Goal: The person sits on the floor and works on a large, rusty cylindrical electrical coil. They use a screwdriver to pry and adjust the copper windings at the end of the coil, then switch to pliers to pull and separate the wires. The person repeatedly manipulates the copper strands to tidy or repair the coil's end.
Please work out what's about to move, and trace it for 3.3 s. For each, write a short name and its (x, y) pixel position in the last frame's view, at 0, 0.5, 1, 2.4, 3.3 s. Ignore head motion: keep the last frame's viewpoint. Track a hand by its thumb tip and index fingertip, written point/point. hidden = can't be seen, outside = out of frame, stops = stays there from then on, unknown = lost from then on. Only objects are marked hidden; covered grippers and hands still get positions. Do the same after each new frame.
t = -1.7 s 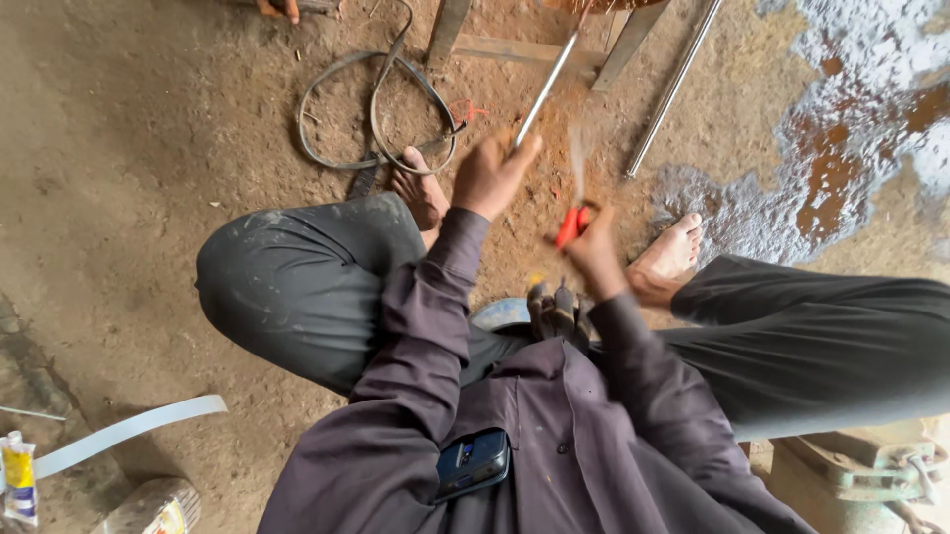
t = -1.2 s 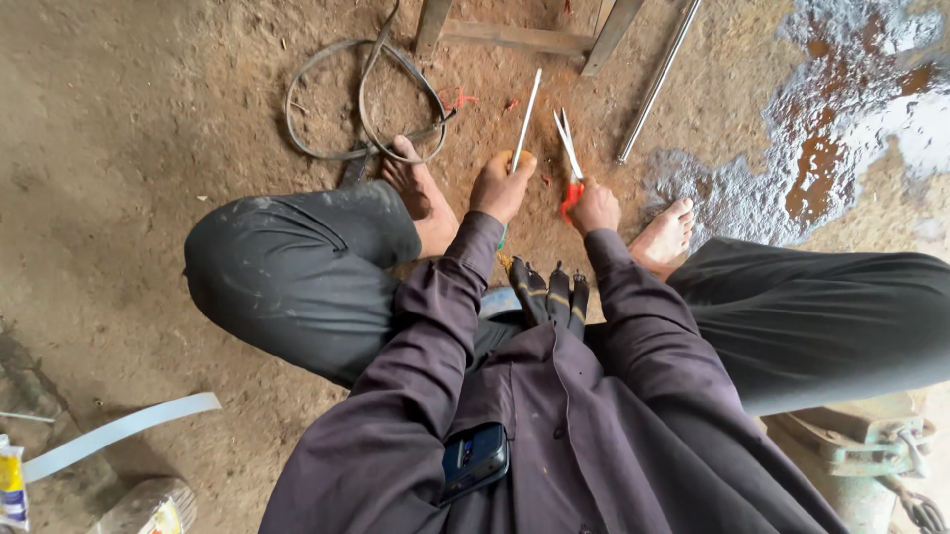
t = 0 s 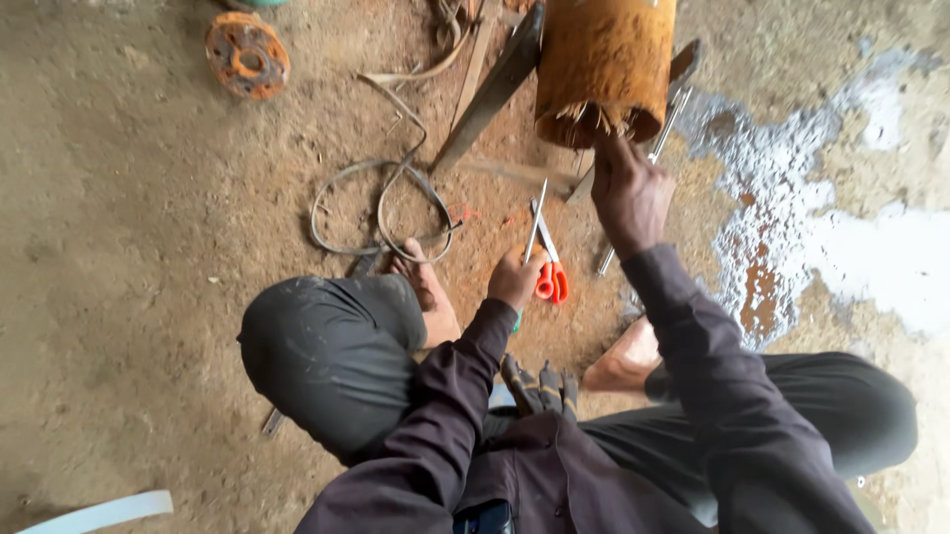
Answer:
green-handled screwdriver: (528, 252) (531, 251) (538, 254) (599, 252) (595, 250)
left hand: (544, 250)/(540, 254) (544, 251)/(540, 255) (553, 251)/(553, 254) (627, 277)/(599, 268) (618, 279)/(592, 271)
right hand: (602, 142)/(601, 153) (546, 220)/(532, 217) (735, 230)/(732, 202) (593, 317)/(596, 343) (588, 314)/(588, 339)

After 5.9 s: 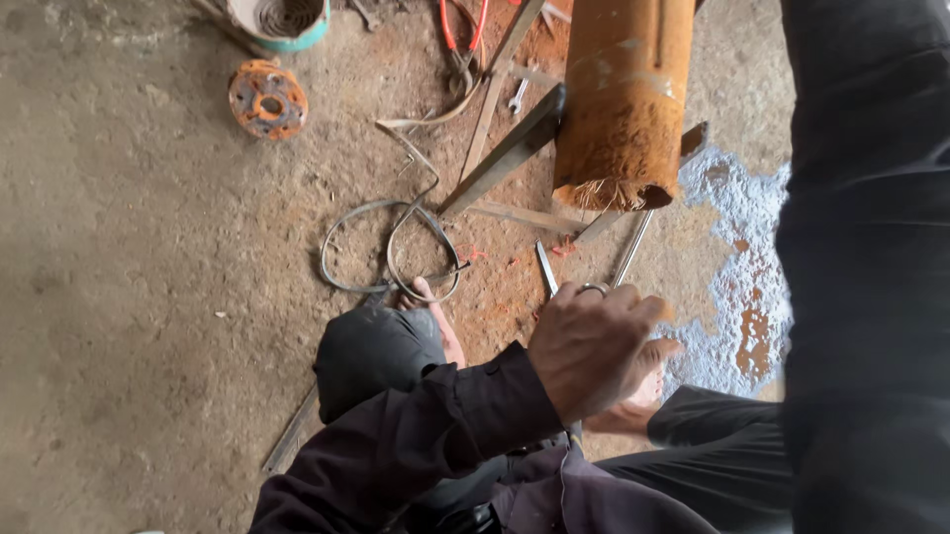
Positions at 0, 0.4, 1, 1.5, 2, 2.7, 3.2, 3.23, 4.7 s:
green-handled screwdriver: hidden (840, 154) (821, 241) (802, 252) (796, 246) (791, 239) (783, 262) (784, 263) (731, 286)
left hand: (672, 356)/(645, 333) (654, 369)/(631, 338) (660, 347)/(635, 311) (666, 349)/(640, 315) (663, 347)/(641, 315) (669, 350)/(642, 322) (640, 374)/(610, 345) (634, 380)/(603, 348) (615, 379)/(588, 337)

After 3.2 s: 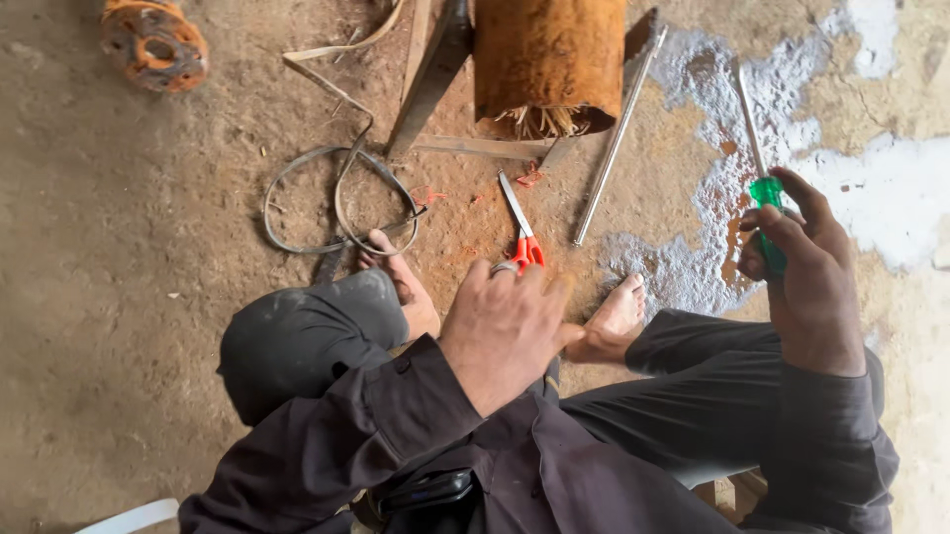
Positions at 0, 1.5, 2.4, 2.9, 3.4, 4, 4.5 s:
green-handled screwdriver: (760, 169) (698, 205) (692, 206) (659, 186) (658, 173) (683, 191) (690, 238)
left hand: (582, 330)/(549, 297) (570, 325)/(540, 281) (580, 341)/(551, 284) (561, 283)/(538, 225) (552, 220)/(529, 177) (555, 254)/(549, 221) (524, 239)/(504, 206)
right hand: (771, 213)/(776, 173) (725, 222)/(715, 199) (713, 227)/(709, 218) (695, 180)/(674, 197) (673, 174)/(664, 186) (678, 217)/(682, 202) (685, 247)/(693, 236)

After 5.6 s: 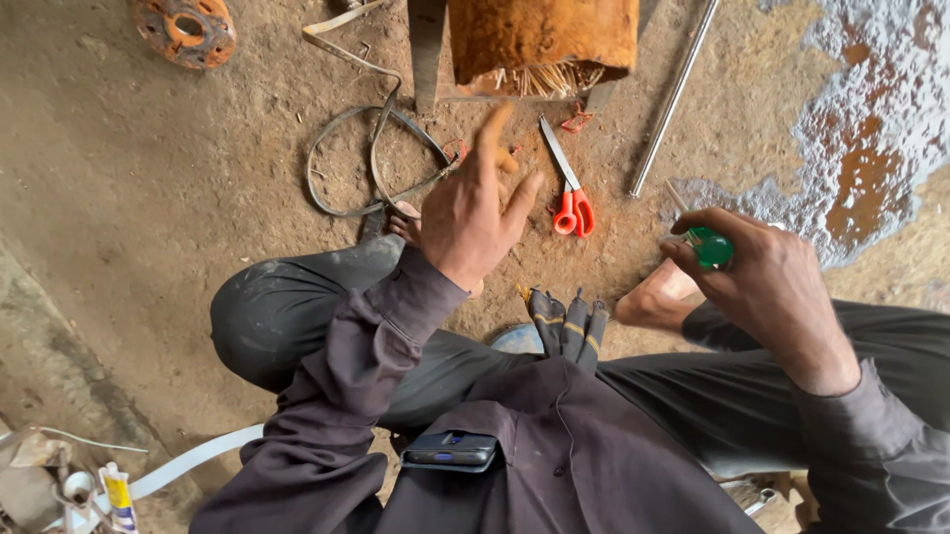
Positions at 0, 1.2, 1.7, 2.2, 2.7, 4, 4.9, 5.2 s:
green-handled screwdriver: (695, 225) (657, 233) (664, 233) (667, 233) (667, 223) (667, 218) (669, 224) (678, 222)
left hand: (539, 175)/(500, 108) (557, 317)/(557, 270) (559, 310)/(556, 259) (574, 308)/(564, 265) (577, 303)/(565, 261) (579, 305)/(569, 257) (587, 263)/(576, 220) (536, 144)/(532, 106)
right hand: (663, 250)/(680, 225) (633, 276)/(640, 249) (646, 280)/(646, 245) (653, 271)/(647, 241) (667, 256)/(651, 235) (682, 261)/(653, 230) (675, 264)/(658, 240) (685, 261)/(668, 236)

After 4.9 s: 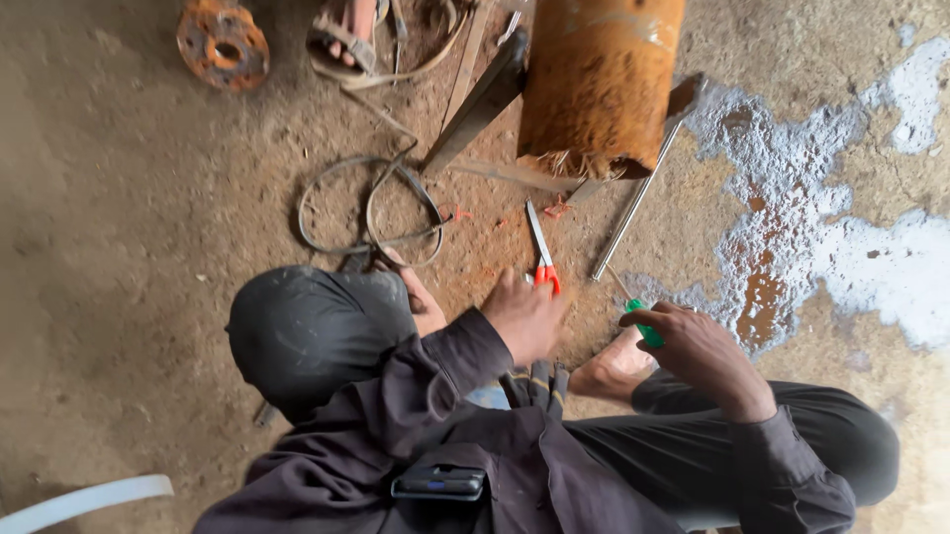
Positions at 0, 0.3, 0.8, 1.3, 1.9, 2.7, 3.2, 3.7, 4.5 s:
green-handled screwdriver: (634, 307) (640, 307) (647, 304) (692, 325) (643, 342) (639, 375) (639, 375) (630, 369) (612, 300)
left hand: (567, 329)/(560, 291) (558, 220)/(553, 191) (539, 175)/(554, 158) (573, 191)/(584, 161) (584, 212)/(585, 168) (547, 228)/(563, 226) (537, 224)/(556, 225) unknown
right hand: (637, 341)/(623, 320) (643, 340)/(630, 318) (654, 325)/(661, 317) (695, 342)/(701, 328) (653, 367)/(663, 357) (643, 395)/(649, 385) (642, 397)/(649, 388) (635, 390)/(641, 381) (630, 363)/(634, 328)

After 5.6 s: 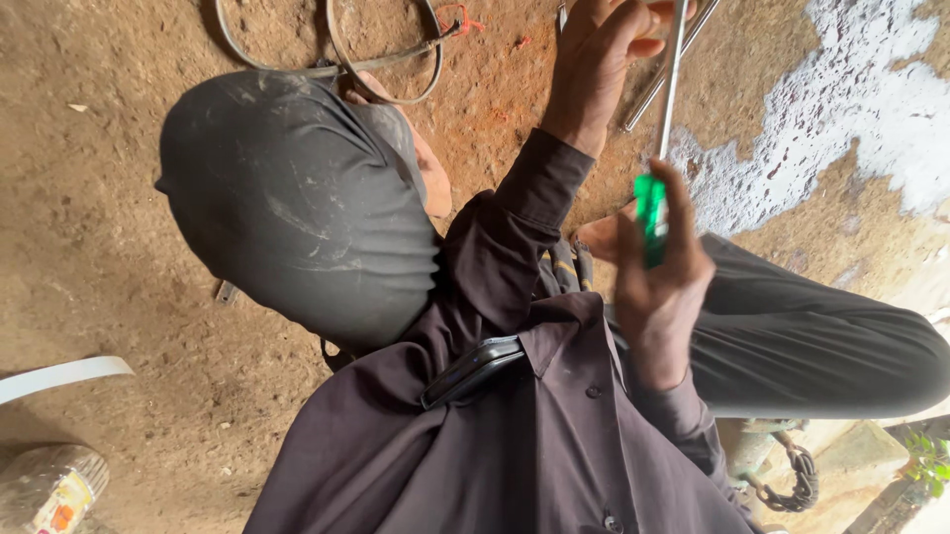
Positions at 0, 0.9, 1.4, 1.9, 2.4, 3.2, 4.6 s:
green-handled screwdriver: (663, 141) (675, 137) (720, 131) (774, 106) (844, 69) (853, 66) (753, 65)
right hand: (651, 208)/(675, 165) (641, 211)/(673, 156) (696, 211)/(732, 165) (775, 199)/(805, 142) (856, 137)/(888, 77) (869, 154)/(878, 87) (752, 126)/(753, 71)

